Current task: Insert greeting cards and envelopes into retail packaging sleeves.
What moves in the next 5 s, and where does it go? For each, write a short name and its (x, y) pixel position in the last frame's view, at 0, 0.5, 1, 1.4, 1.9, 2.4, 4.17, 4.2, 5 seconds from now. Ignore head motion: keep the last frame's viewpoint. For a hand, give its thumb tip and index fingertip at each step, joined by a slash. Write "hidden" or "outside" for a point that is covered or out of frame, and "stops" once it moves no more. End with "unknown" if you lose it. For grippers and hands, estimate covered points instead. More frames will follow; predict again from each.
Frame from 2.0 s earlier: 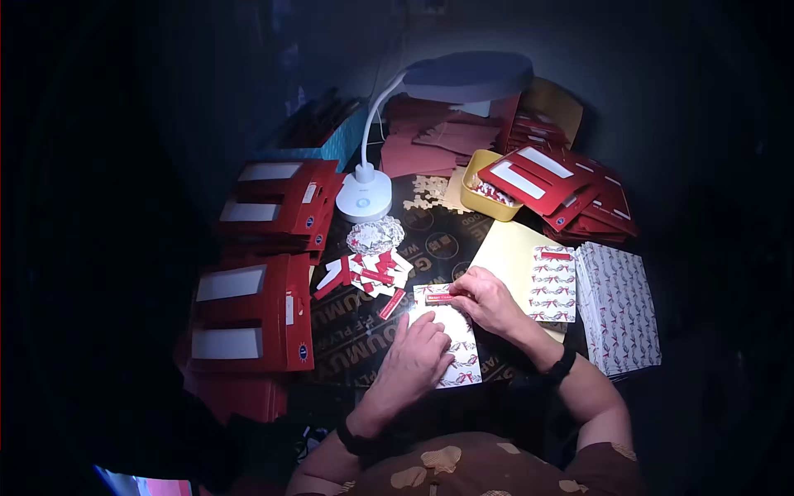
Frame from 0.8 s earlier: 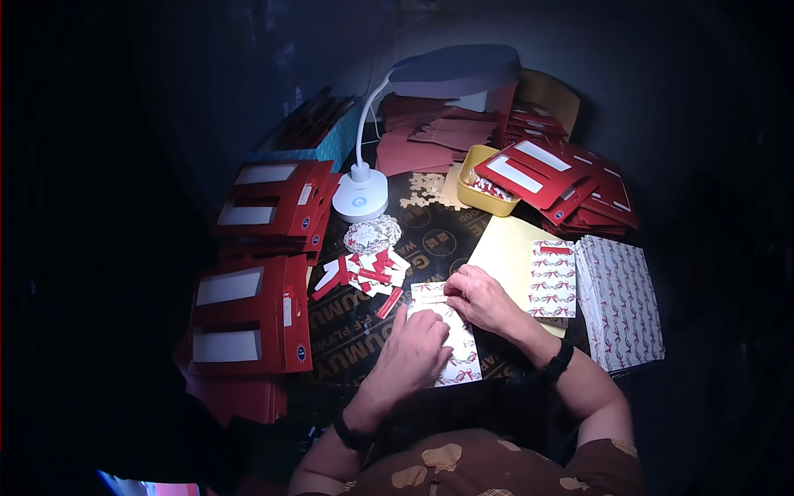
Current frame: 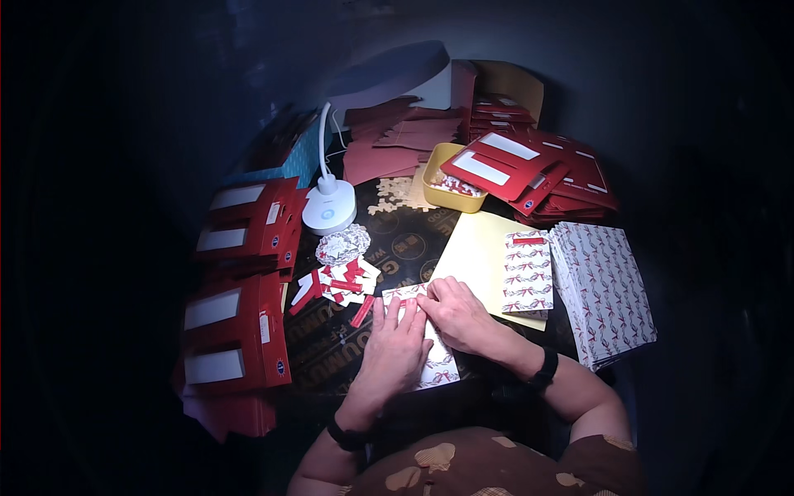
small stack of red envelopes: hidden hidden hidden hidden hidden hidden (392, 125) (392, 124) (507, 154)
left hand: (428, 341)/(422, 308) (427, 341)/(418, 307) (426, 338)/(416, 306) (387, 321)/(379, 295) (430, 372)/(430, 353) (435, 378)/(438, 352) (426, 379)/(428, 346) stops
right hand: (430, 313)/(424, 303) (443, 314)/(433, 305) (445, 320)/(443, 314) (473, 332)/(464, 317) (445, 200)/(433, 193) (404, 187)/(407, 181) (386, 169)/(380, 139) (385, 167)/(380, 137) (544, 193)/(537, 174)

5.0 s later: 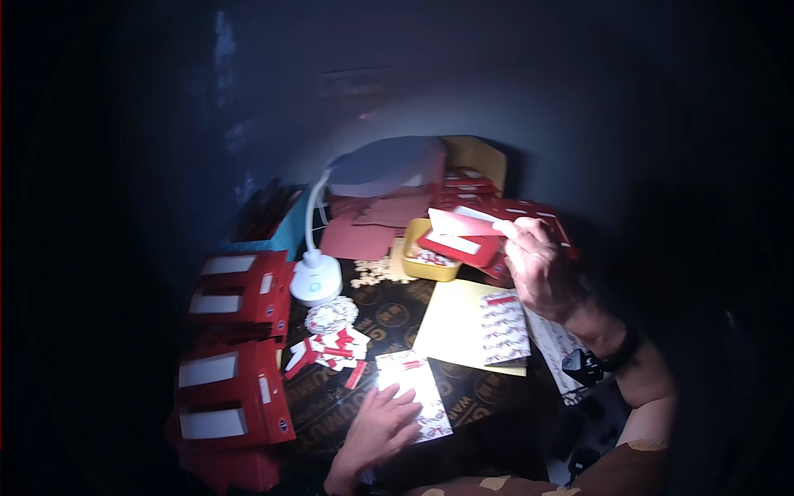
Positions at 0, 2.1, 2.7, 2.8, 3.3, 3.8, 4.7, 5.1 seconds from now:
small stack of red envelopes: (478, 226) (578, 327) (574, 326) (575, 326) (572, 326) (577, 326) (582, 331) (582, 331)
red envelope: hidden hidden hidden hidden hidden hidden (421, 379) (415, 358)
red envelope: hidden hidden hidden hidden hidden hidden (468, 355) (443, 392)
left hand: (418, 428)/(418, 407) (406, 428)/(411, 407) (405, 427)/(410, 406) (406, 427)/(410, 406) (407, 426)/(411, 405) (406, 421)/(410, 403) (391, 373)/(394, 393) (405, 375)/(415, 377)
right hand: (511, 255)/(504, 239) (596, 307)/(595, 301) (571, 345)/(581, 336) (568, 348)/(579, 339) (564, 344)/(576, 343) (588, 319)/(591, 324) (480, 354)/(472, 344) (451, 381)/(435, 344)

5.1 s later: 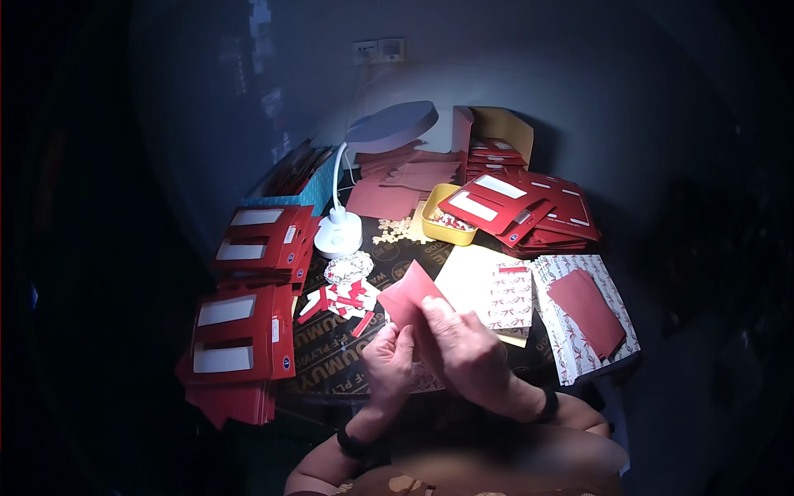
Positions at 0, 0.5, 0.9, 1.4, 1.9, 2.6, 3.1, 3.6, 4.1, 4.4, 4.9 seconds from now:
bow-patterned greeting card: (422, 376) (422, 376) (422, 376) (422, 349) (423, 346) (433, 356) (432, 380) (371, 357) (438, 338) (445, 330) (461, 336)
small red greeting label: (412, 315) (412, 315) (412, 315) (410, 318) (408, 319) (425, 344) (428, 342) (346, 297) (417, 299) (413, 299) (400, 308)
red envelope: (416, 312) (418, 326) (485, 306) (491, 319) (485, 318) (439, 403) (444, 415) (491, 335) (455, 336) (447, 337) (441, 334)
red envelope: (437, 347) (425, 387) hidden hidden hidden hidden hidden hidden hidden hidden hidden
left hand: (406, 328)/(415, 332) (383, 326)/(391, 320) (361, 316)/(366, 328) (411, 353)/(372, 337) (407, 346)/(378, 334) (409, 369)/(381, 369) (413, 387)/(387, 382) (342, 337)/(346, 335) (395, 334)/(405, 333) (399, 336)/(400, 330) (399, 348)/(401, 325)
right hand: (446, 339)/(434, 299) (451, 323)/(459, 303) (505, 302)/(496, 299) (510, 315)/(503, 314) (503, 316)/(498, 317) (457, 397)/(445, 397) (457, 407)/(442, 396) (508, 331)/(504, 342) (452, 331)/(447, 335) (447, 330)/(426, 326) (453, 330)/(440, 329)

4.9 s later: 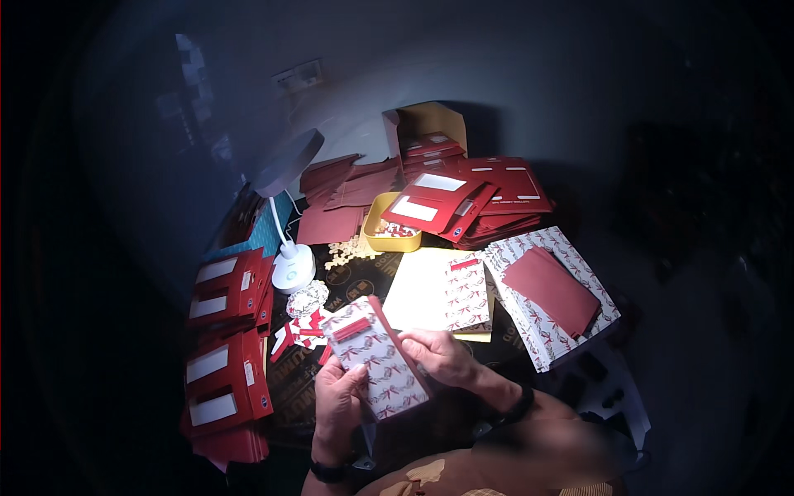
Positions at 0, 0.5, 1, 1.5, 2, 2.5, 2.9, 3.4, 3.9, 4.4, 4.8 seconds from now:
bow-patterned greeting card: (375, 360) (358, 357) (353, 359) (350, 360) (370, 349) (374, 346) (367, 345) (373, 336) (388, 329) (386, 339) (408, 339)
small red greeting label: (351, 330) (334, 327) (328, 328) (325, 329) (351, 318) (373, 335) (368, 342) (372, 330) (381, 295) (378, 319) (410, 328)
bow-patterned greeting card: (466, 291) (467, 291) (465, 288) (475, 272) (339, 290) hidden hidden hidden hidden hidden hidden
red envelope: (399, 346) (382, 343) (377, 344) (375, 345) (401, 332) hidden hidden hidden hidden hidden hidden
left hand: (362, 368)/(360, 346) (344, 364)/(344, 343) (339, 365)/(339, 349) (331, 366)/(334, 349) (354, 355)/(356, 335) (364, 359)/(340, 335) (364, 362)/(346, 338) (374, 358)/(362, 334) (367, 343)/(373, 334) (372, 352)/(366, 330) (358, 349)/(393, 330)
right hand: (408, 341)/(398, 342) (443, 326)/(479, 311) (455, 307)/(464, 307) (478, 292)/(484, 278) (427, 343)/(416, 339) (400, 345)/(393, 303) (389, 351)/(382, 324) (398, 346)/(388, 322) (402, 317)/(390, 314) (407, 338)/(403, 330) (425, 345)/(419, 321)

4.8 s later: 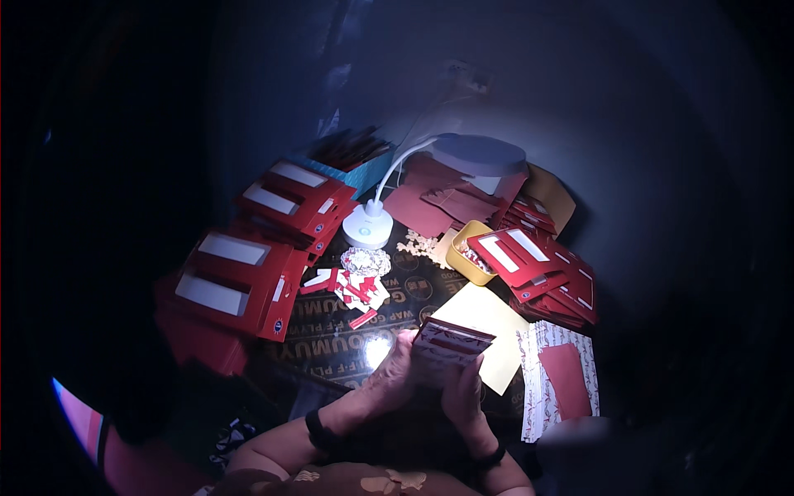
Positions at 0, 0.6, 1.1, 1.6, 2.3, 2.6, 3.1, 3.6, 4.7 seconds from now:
bow-patterned greeting card: (447, 353) (446, 353) (462, 371) (478, 408) (484, 402) (488, 396) (474, 366) (520, 254) (444, 383)
small red greeting label: (454, 346) (451, 347) (477, 360) (503, 403) (525, 403) (527, 397) (512, 375) (537, 270) (480, 386)
red windowed packaging sleeve: (515, 255) (515, 255) (515, 255) (515, 255) (515, 255) (515, 255) (515, 255) (508, 265) (415, 357)
left hand: (407, 336)/(442, 339) (420, 359)/(429, 341) (427, 372)/(436, 358) (456, 397)/(460, 390) (453, 354)/(459, 361) (438, 363)/(440, 368) (423, 340)/(425, 334) (385, 317)/(393, 323) (334, 322)/(342, 312)
right hand: (450, 366)/(459, 344) (454, 367)/(457, 344) (488, 378)/(480, 357) (503, 412)/(492, 405) (515, 408)/(505, 404) (519, 407)/(511, 397) (509, 378)/(505, 367) (522, 235)/(521, 229) (476, 385)/(469, 377)

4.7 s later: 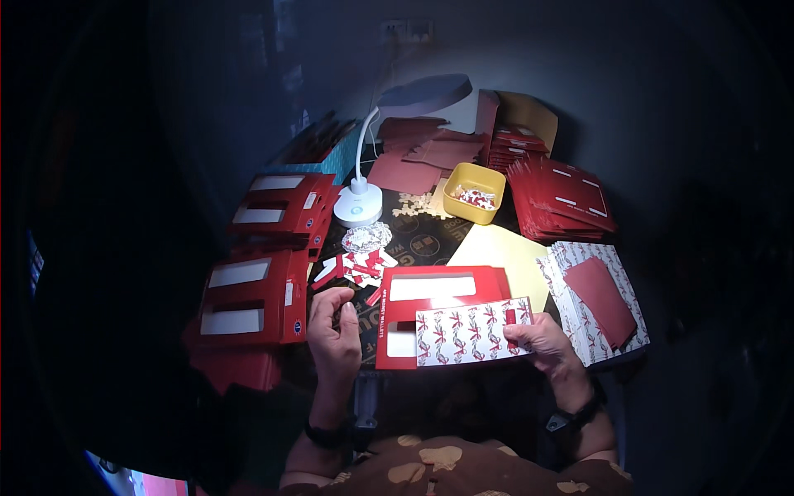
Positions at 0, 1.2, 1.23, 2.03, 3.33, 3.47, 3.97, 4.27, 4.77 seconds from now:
bow-patterned greeting card: (474, 332) (531, 351) (530, 354) (526, 371) (507, 369) stops
small red greeting label: (511, 325) (562, 363) (561, 365) (555, 375) (540, 368) stops
red windowed packaging sleeve: (440, 315) (421, 329) (420, 330) (417, 336) stops
left hand: (344, 306)/(349, 295) (401, 327)/(415, 314) (401, 327)/(415, 314) (408, 332)/(420, 321) (417, 332)/(428, 306) (420, 337)/(428, 307) (427, 339)/(427, 308) stops
right hand: (507, 326)/(498, 320) (556, 364)/(552, 354) (556, 365)/(551, 356) (549, 378)/(544, 367) (534, 372)/(527, 365) stops

